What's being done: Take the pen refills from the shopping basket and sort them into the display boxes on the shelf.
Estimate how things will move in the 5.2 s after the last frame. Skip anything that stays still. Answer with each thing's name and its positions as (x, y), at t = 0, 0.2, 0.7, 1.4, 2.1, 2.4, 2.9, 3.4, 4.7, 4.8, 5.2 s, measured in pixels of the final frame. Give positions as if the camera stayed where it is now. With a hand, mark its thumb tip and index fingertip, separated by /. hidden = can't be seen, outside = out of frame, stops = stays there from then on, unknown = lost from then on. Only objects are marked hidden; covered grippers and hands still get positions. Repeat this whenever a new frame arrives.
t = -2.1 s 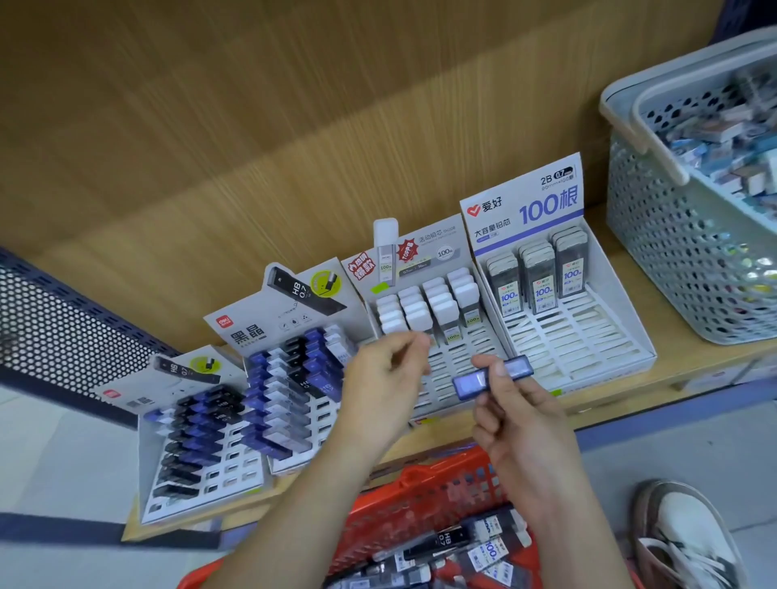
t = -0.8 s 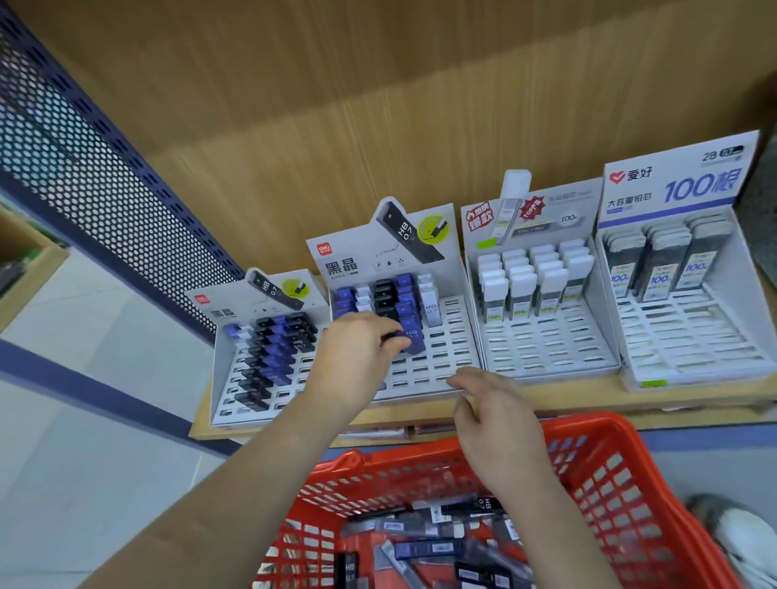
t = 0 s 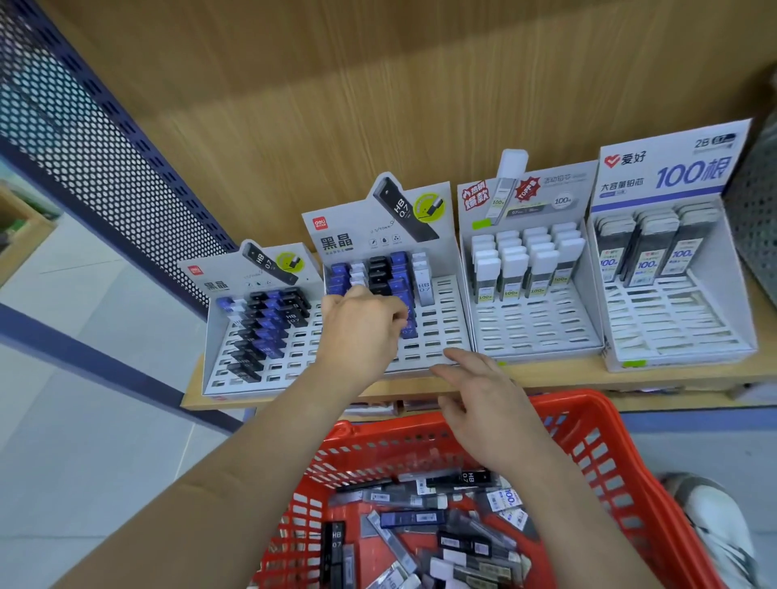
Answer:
blue lead refill case: hidden hidden hidden (284, 312) (261, 357) stops
black lead refill case: hidden hidden hidden hidden hidden hidden hidden hidden outside outside (423, 541)
gray 100-lead refill case: hidden hidden hidden hidden hidden hidden hidden hidden (460, 561) (450, 550) (475, 510)
left hand: (397, 308)/(403, 316) (382, 300)/(396, 293) (394, 352)/(410, 333) (262, 302)/(269, 292) (242, 359)/(246, 358) (258, 358)/(259, 354) (347, 469)/(352, 468) outside/(415, 552) (429, 491)/(424, 494) (419, 466)/(417, 473) (435, 518)/(426, 516)
right hand: (440, 388)/(427, 355) (466, 388)/(444, 362) (456, 386)/(435, 346) (414, 395)/(393, 373) (298, 417)/(286, 371) (284, 426)/(288, 373) (434, 490)/(431, 476) (487, 555)/(496, 473) outside/(420, 577) (415, 579)/(412, 554) (413, 497)/(421, 495)

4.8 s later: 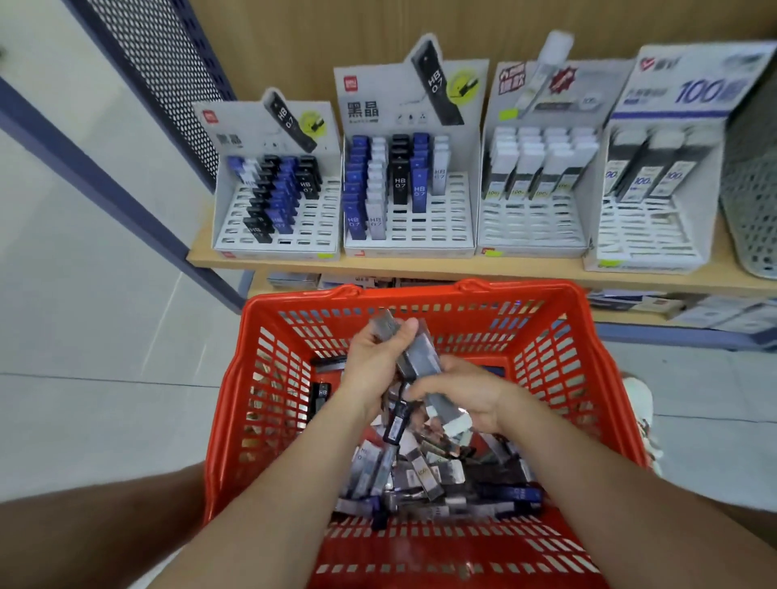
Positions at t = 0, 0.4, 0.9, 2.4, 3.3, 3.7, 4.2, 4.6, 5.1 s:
black lead refill case: (397, 423) (424, 359) (366, 237) (305, 183) (316, 178) hidden hidden hidden hidden
gray 100-lead refill case: hidden hidden hidden (385, 218) (408, 202) (417, 176) (590, 97) (676, 142) (663, 157)
gray 100-lead refill case: hidden (439, 290) (413, 254) (416, 200) (439, 189) (462, 165) (598, 184) (689, 219) (690, 226)
gray 100-lead refill case: hidden hidden hidden (429, 223) (452, 212) (477, 195) (624, 211) (712, 245) (712, 253)
gray 100-lead refill case: (435, 384) (470, 338) (428, 313) (425, 254) (442, 243) (467, 229) (607, 242) (681, 269) (682, 277)
left hand: (417, 322)/(414, 328) (437, 342)/(427, 345) (365, 225)/(370, 226) (297, 179)/(300, 164) (308, 165)/(322, 161) (400, 156)/(407, 139) (543, 81)/(572, 62) (661, 125)/(673, 115) (648, 146)/(651, 142)
right hand: (404, 400)/(402, 386) (421, 325)/(427, 326) (375, 295)/(365, 293) (383, 241)/(389, 242) (401, 225)/(405, 223) (426, 198)/(423, 202) (574, 212)/(576, 223) (661, 238)/(667, 233) (663, 244)/(668, 242)

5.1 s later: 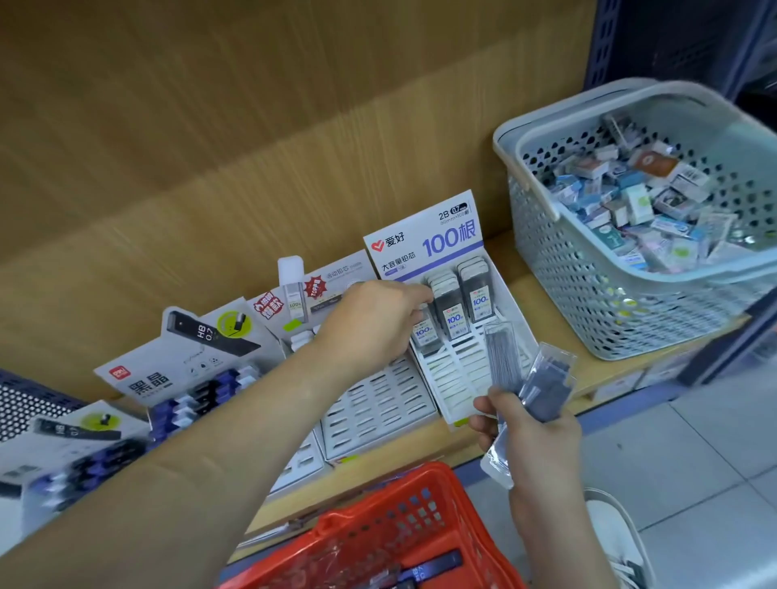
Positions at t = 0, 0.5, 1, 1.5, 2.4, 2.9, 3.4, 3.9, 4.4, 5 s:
gray 100-lead refill case: (504, 364) (487, 367) (450, 367) (402, 343) (481, 297) (489, 296) (490, 299) (488, 304) (485, 295) (485, 295)
gray 100-lead refill case: (538, 386) (530, 387) (522, 357) (476, 350) (559, 403) (567, 390) (562, 389) (559, 389) (513, 386) (456, 368)
gray 100-lead refill case: (526, 425) (522, 427) (518, 406) (479, 406) (535, 407) (530, 400) (526, 398) (524, 402) (542, 385) (523, 381)
left hand: (422, 307)/(426, 297) (426, 303)/(423, 288) (412, 373)/(432, 347) (406, 327)/(398, 306) (478, 272)/(479, 266) (489, 270)/(484, 274) (488, 269)/(487, 277) (481, 275)/(477, 280) (480, 323)/(513, 305) (407, 340)/(431, 341)
right hand: (491, 392)/(492, 391) (480, 386)/(485, 381) (469, 355)/(470, 360) (426, 382)/(432, 389) (517, 388)/(519, 369) (531, 370)/(506, 372) (527, 371)/(506, 373) (520, 380)/(511, 378) (510, 371)/(505, 367) (470, 365)/(483, 366)

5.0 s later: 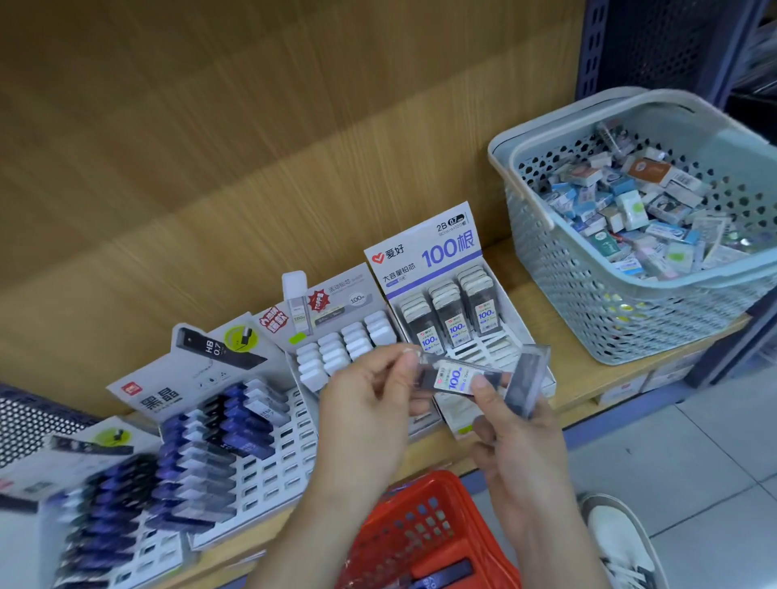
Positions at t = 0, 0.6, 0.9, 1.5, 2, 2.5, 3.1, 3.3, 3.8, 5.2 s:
gray 100-lead refill case: (456, 378) (440, 318) (452, 325) (463, 330) stops
gray 100-lead refill case: (524, 389) (537, 384) (527, 395) (513, 395) (525, 395) (457, 398) (475, 309) (484, 308) (485, 317) (483, 316)
left hand: (409, 352)/(432, 351) (422, 303)/(431, 288) (445, 305)/(450, 281) (454, 310)/(463, 288) (457, 300)/(461, 279) (432, 347)/(436, 343) (460, 284)/(465, 274) (481, 285)/(480, 270) (487, 297)/(485, 288) outside
right hand: (472, 374)/(485, 374) (503, 400)/(502, 384) (515, 404)/(502, 389) (511, 397)/(501, 384) (536, 367)/(520, 367) (497, 361)/(435, 385) (527, 392)/(565, 366) (522, 408)/(560, 368) (518, 412)/(552, 367) outside

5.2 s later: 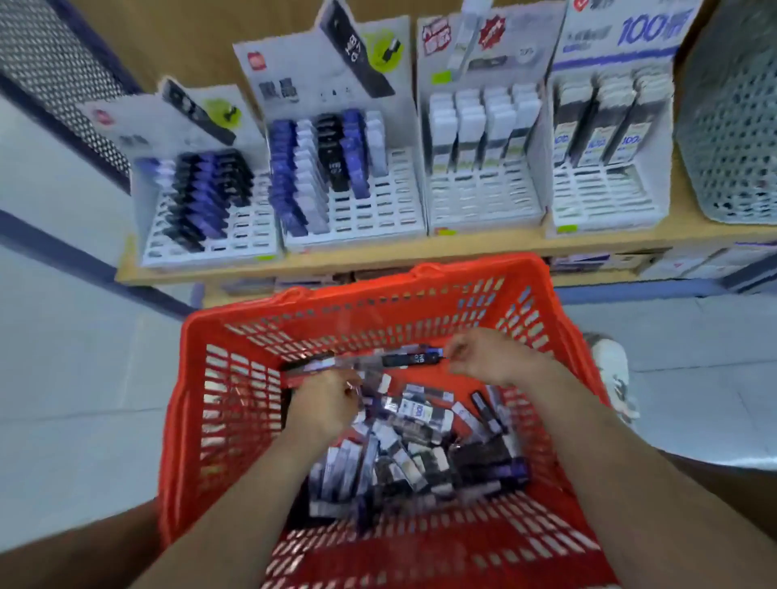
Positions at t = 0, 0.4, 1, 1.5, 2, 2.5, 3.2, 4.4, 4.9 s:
white HB 0.7 refill case: hidden hidden hidden (348, 384) (319, 336) (317, 260) (419, 196) (121, 139) (158, 186)
white HB 0.7 refill case: hidden hidden hidden hidden (346, 335) (355, 271) (434, 205) (263, 221) (215, 202)
white HB 0.7 refill case: hidden hidden hidden hidden (369, 341) (373, 274) (454, 212) (282, 215) (235, 197)
bunch of clear white-capped refill cases: hidden hidden (409, 429) (390, 402) (391, 347) (397, 283) (473, 225) (304, 216) (256, 202)
left hand: (353, 390)/(361, 386) (363, 474)/(343, 428) (359, 431)/(356, 424) (364, 385)/(363, 374) (344, 333)/(344, 330) (310, 215)/(313, 204) (412, 160)/(423, 146) (81, 120)/(97, 114) (132, 175)/(147, 171)
right hand: (448, 370)/(447, 364) (398, 469)/(405, 392) (399, 443)/(399, 422) (368, 435)/(357, 403) (345, 373)/(344, 350) (341, 296)/(337, 280) (426, 227)/(409, 215) (248, 232)/(268, 225) (206, 222)/(217, 221)

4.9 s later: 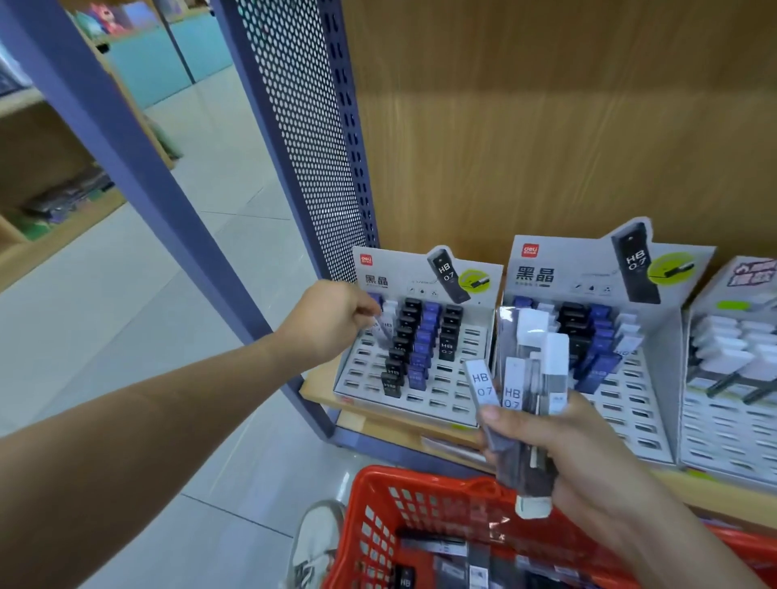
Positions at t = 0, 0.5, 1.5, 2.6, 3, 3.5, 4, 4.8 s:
white HB 0.7 refill case: (487, 397) (492, 403) (361, 331) (385, 341) hidden hidden hidden hidden
white HB 0.7 refill case: (512, 401) (517, 407) (522, 415) (547, 414) (543, 406) (522, 396) (490, 318) (590, 378)
bunch of clear white-capped refill cases: (539, 417) (543, 427) (549, 430) (570, 434) (558, 431) (547, 445) (585, 440) (701, 443)
left hand: (366, 314)/(376, 311) (373, 326)/(383, 329) (354, 318)/(357, 312) (387, 325)/(395, 326) (539, 362)/(519, 369) (516, 357)/(514, 358) (449, 305)/(461, 274) (565, 342)/(574, 322)
right hand: (474, 418)/(480, 416) (478, 421)/(479, 422) (495, 427)/(488, 412) (510, 417)/(514, 405) (494, 421)/(503, 402) (483, 440)/(487, 416) (530, 443)/(520, 425) (638, 417)/(632, 395)

